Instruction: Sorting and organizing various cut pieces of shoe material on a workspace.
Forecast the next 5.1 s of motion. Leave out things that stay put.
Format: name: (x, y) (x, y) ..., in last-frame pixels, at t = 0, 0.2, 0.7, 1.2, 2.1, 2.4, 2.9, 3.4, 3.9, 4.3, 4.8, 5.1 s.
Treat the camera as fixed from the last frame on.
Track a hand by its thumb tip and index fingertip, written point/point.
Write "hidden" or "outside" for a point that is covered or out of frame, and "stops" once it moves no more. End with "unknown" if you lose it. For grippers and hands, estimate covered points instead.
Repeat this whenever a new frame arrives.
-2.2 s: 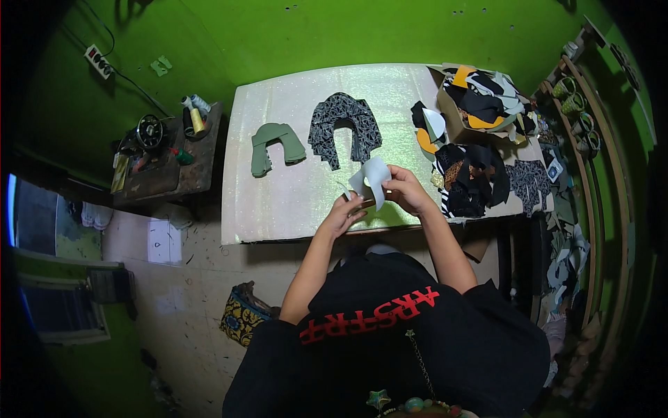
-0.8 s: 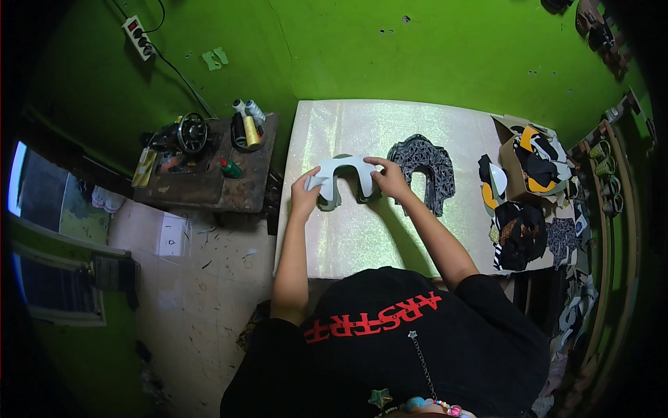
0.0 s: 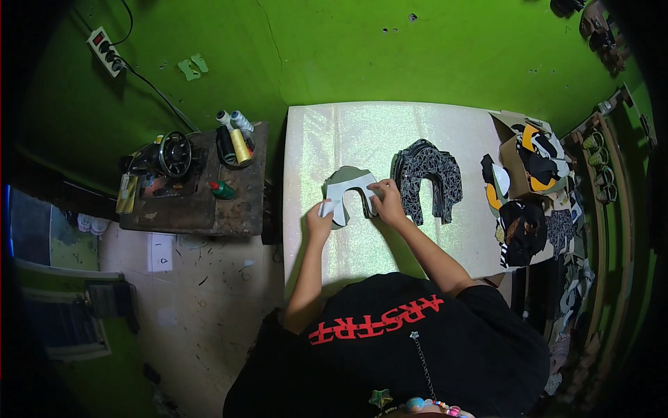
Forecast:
pale grey U-shaped shoe piece: (351, 185) (350, 184) (348, 183) (351, 184) (341, 204) stops
white half-moon shoe piece: (327, 208) (331, 207) (332, 207) (333, 206) (346, 194) (341, 173) (347, 184) stops
left hand: (330, 214)/(328, 200) (332, 212)/(330, 196) (333, 212)/(330, 192) (331, 210)/(326, 194) (341, 195)/(338, 193) (342, 186)/(340, 183) (340, 184)/(335, 177) (336, 186)/(333, 182) (333, 188)/(328, 187) (334, 191)/(328, 191) (332, 193)/(319, 193) (336, 193)/(315, 193)
right hand: (375, 198)/(372, 188) (375, 193)/(370, 186) (371, 196)/(368, 187) (372, 198)/(372, 189) (358, 186)/(362, 184) (349, 189)/(352, 182) (356, 186)/(353, 180) (358, 180)/(362, 175) (360, 182)/(364, 178) (361, 182)/(366, 177) (361, 182)/(372, 176) (363, 183)/(373, 174)

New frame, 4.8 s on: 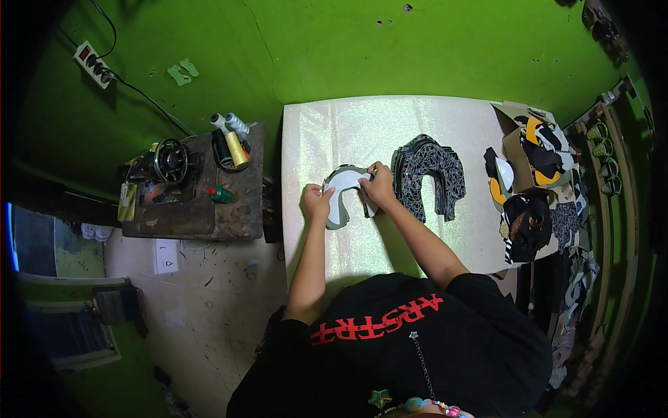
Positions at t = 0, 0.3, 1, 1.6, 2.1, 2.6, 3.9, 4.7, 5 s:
olive green U-shaped shoe piece: hidden hidden hidden hidden hidden hidden (562, 191) (541, 194) (538, 205)
left hand: (331, 192)/(318, 192) (335, 193)/(314, 193) (347, 200)/(315, 189) (400, 208)/(384, 189) (462, 208)/(456, 189) (512, 197)/(511, 184) (538, 194)/(535, 192) (530, 201)/(531, 195) (538, 193)/(537, 196)
right hand: (361, 180)/(371, 173) (362, 182)/(372, 171) (364, 200)/(380, 178) (422, 222)/(432, 207) (495, 224)/(502, 216) (550, 183)/(552, 185) (577, 194)/(566, 191) (561, 173)/(565, 156) (557, 164)/(555, 149)

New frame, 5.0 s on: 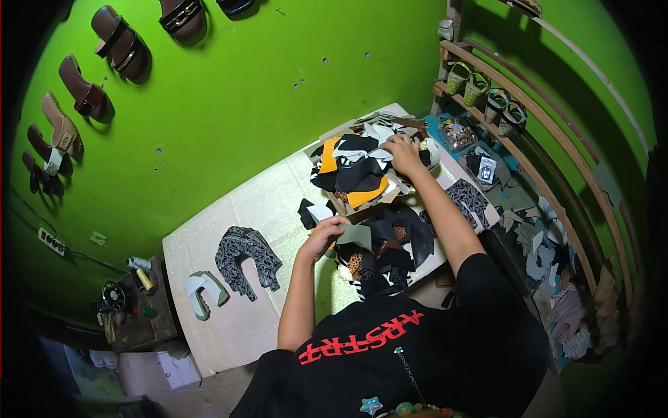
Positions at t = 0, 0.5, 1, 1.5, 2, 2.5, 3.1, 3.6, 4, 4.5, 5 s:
olive green U-shaped shoe piece: (355, 235) (352, 219) (338, 225) (330, 251) (337, 246) (346, 225) (349, 229) (351, 244) (316, 271) (310, 276) (319, 278)
zebra-print shoe piece: hidden (379, 138) (334, 190) (322, 229) hidden hidden (314, 240) stops
zebra-print shoe piece with pale backing: hidden hidden hidden hidden hidden hidden (353, 188) (358, 176) (325, 208) (308, 212) (300, 216)
left hand: (343, 224)/(349, 226) (358, 186)/(356, 180) (332, 193)/(334, 196) (317, 230)/(315, 236) (336, 243)/(333, 247) (351, 195)/(351, 192) (348, 185)/(342, 182) (361, 204)/(347, 187) (325, 263)/(314, 270) (306, 251)/(305, 259) (311, 248)/(302, 239)
right hand: (397, 160)/(383, 148) (384, 141)/(384, 134) (343, 188)/(339, 179) (393, 150)/(394, 142) (379, 142)/(384, 128) (369, 147)/(375, 139) (362, 190)/(365, 184) (377, 157)/(376, 157) (324, 198)/(324, 196) (328, 227)/(324, 215) (319, 221)/(321, 219)

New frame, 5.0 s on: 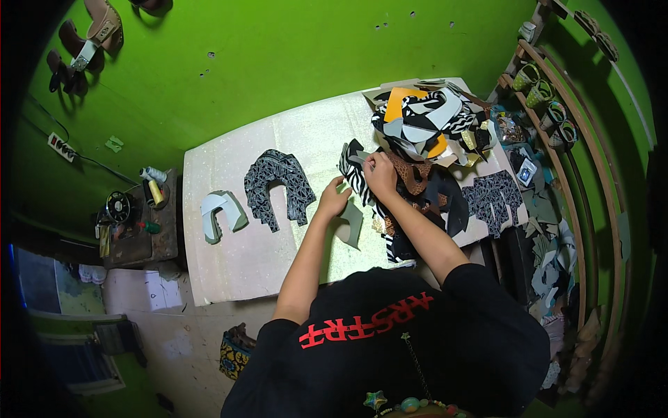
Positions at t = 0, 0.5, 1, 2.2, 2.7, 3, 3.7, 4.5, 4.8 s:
olive green U-shaped shoe piece: (350, 223) (348, 220) (346, 214) (237, 211) (200, 229) (201, 216) (231, 205) (220, 205) (220, 205)
olive green half-moon shoe piece: (358, 158) (365, 159) (365, 154) (259, 212) (216, 232) hidden hidden (210, 208) (216, 213)
left hand: (351, 190)/(343, 179) (352, 191)/(344, 192) (344, 212)/(337, 212) (225, 218)/(231, 209) (182, 233)/(196, 228) (181, 226)/(194, 218) (219, 221)/(218, 221) (218, 211)/(221, 210) (214, 216)/(216, 215)
right hand: (368, 164)/(371, 163) (373, 166)/(377, 158) (371, 160)/(368, 157) (270, 194)/(264, 201) (221, 242)/(214, 230) (221, 226)/(222, 226) (243, 206)/(251, 204) (210, 193)/(218, 190) (222, 208)/(229, 197)

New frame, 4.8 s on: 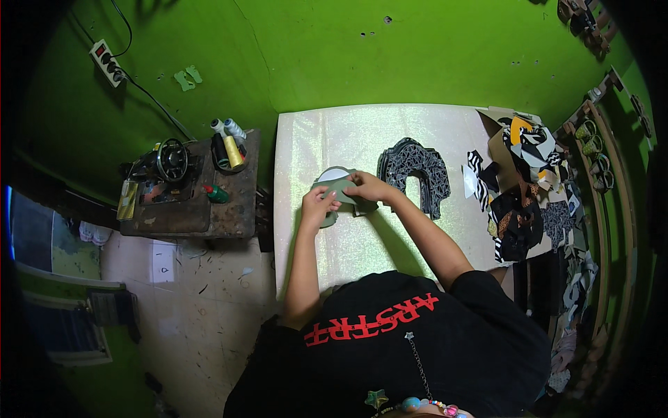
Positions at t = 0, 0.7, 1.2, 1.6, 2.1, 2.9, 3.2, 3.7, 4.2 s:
olive green half-moon shoe piece: (343, 190) (335, 179) (341, 174) stops
left hand: (337, 193)/(336, 193) (321, 192)/(315, 193) (333, 198)/(331, 192) (381, 206)/(386, 204) (459, 207)/(462, 208) (510, 180)/(517, 168) (512, 178)/(512, 168) (510, 167)/(511, 168) (506, 166)/(509, 170)
right hand: (345, 186)/(348, 176) (346, 185)/(356, 182) (377, 196)/(378, 193) (435, 208)/(435, 207) (501, 213)/(503, 212) (535, 175)/(536, 175) (544, 175)/(545, 174) (526, 190)/(529, 190) (541, 180)/(539, 182)

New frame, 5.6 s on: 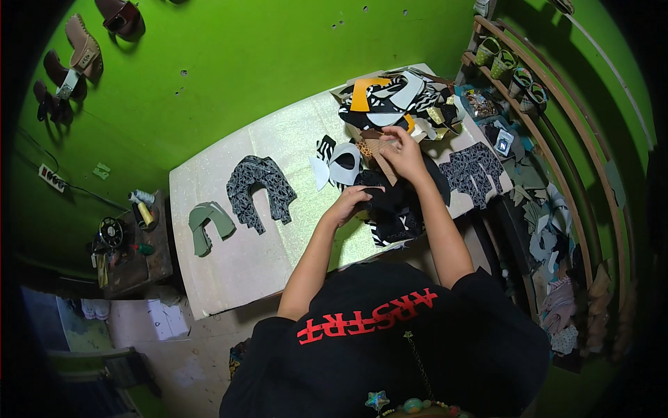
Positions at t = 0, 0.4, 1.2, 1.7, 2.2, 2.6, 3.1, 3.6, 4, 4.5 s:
brown strip of shoe material: (381, 159) (416, 159) (411, 183) (378, 188) (352, 194) (351, 194) hidden hidden hidden hidden
black shoe piece: (369, 184) (396, 199) hidden hidden hidden hidden hidden hidden hidden hidden
pale grey U-shaped shoe piece: (344, 162) (344, 162) (351, 155) (318, 165) (293, 172) (314, 171) (332, 188) (316, 209) (294, 224) (243, 231)
left hand: (368, 196)/(380, 189) (393, 201)/(407, 195) (350, 170)/(346, 157) (307, 159)/(318, 163) (277, 163)/(289, 155) (313, 175)/(305, 161) (326, 192)/(330, 182) (323, 219)/(317, 212) (296, 221)/(297, 218) (259, 229)/(255, 220)
right hand: (383, 150)/(383, 136) (417, 148)/(418, 144) (414, 174)/(415, 166) (383, 179)/(380, 169) (372, 212)/(372, 197) (396, 205)/(392, 199) (337, 193)/(340, 178) (332, 195)/(323, 188) (323, 175)/(329, 165) (329, 166)/(330, 163)

